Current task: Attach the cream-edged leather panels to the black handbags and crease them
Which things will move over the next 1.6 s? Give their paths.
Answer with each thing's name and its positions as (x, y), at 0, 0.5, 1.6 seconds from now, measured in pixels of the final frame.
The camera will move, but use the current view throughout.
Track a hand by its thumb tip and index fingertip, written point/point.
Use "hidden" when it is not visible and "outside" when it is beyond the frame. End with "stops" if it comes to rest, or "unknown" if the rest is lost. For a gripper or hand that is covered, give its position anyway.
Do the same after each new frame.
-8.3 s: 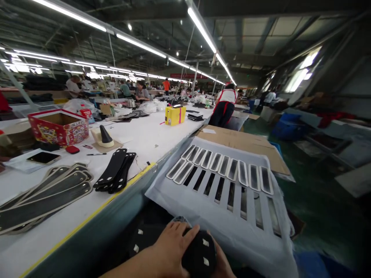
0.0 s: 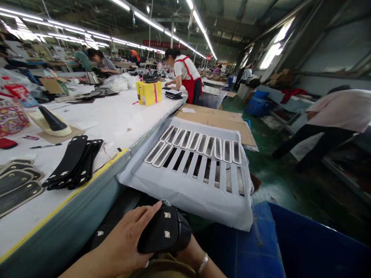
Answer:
black handbag with studded base panel: (152, 233) (147, 220) (84, 222)
beige slotted template: hidden (173, 241) (148, 236)
left hand: (144, 244)/(160, 203) (125, 230)/(122, 186) (47, 222)/(47, 206)
right hand: (168, 230)/(166, 220) (172, 226)/(165, 225) (133, 262)/(131, 237)

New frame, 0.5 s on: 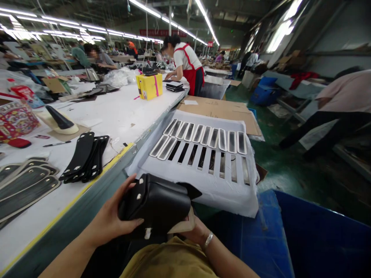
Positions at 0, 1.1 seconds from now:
black handbag with studded base panel: (158, 207) (100, 209)
beige slotted template: (183, 225) (159, 221)
left hand: (138, 215)/(132, 176) (69, 209)/(67, 196)
right hand: (181, 213)/(174, 212) (147, 243)/(144, 222)

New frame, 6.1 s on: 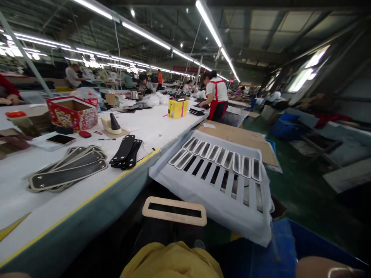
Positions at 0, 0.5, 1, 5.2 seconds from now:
beige slotted template: (174, 211) (174, 211) (173, 211) (151, 200)

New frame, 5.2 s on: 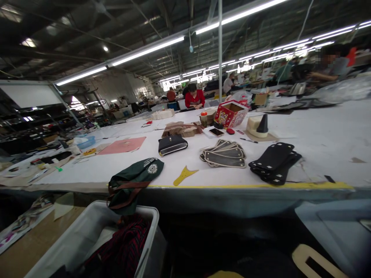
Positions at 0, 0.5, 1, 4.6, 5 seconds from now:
black open-bottomed handbag shell: hidden (107, 208) (247, 188) hidden hidden
beige slotted template: (316, 266) (316, 266) outside hidden (328, 277)

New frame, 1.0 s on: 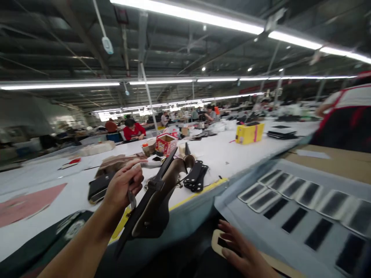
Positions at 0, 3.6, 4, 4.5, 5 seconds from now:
black open-bottomed handbag shell: (154, 202) outside outside outside outside
beige slotted template: (246, 255) hidden (221, 241) stops
left hand: (142, 167)/(145, 164) (255, 234)/(270, 244) (292, 269)/outside (249, 244)/(250, 243) (231, 240)/(237, 244)
right hand: (227, 248)/(222, 223) (359, 257)/(368, 268) outside (324, 274)/outside (301, 260)/(302, 266)

